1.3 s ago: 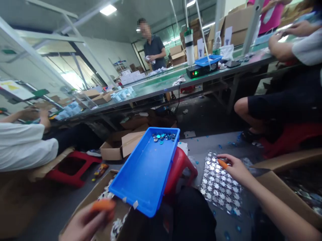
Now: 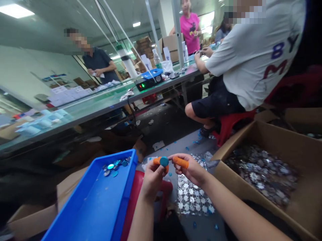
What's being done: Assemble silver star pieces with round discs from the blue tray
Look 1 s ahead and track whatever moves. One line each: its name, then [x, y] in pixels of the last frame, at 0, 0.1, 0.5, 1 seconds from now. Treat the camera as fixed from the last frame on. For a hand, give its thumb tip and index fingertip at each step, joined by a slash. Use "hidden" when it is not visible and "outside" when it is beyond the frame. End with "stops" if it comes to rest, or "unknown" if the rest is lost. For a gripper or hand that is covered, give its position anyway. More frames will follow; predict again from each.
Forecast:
teal round disc: [164, 161] [166, 164] [171, 162] [177, 156]
left hand: [163, 166]/[164, 170] [167, 167]/[167, 171] [171, 165]/[171, 165] [175, 159]/[177, 158]
right hand: [173, 160]/[168, 160] [175, 161]/[172, 162] [175, 164]/[174, 163] [181, 161]/[178, 158]

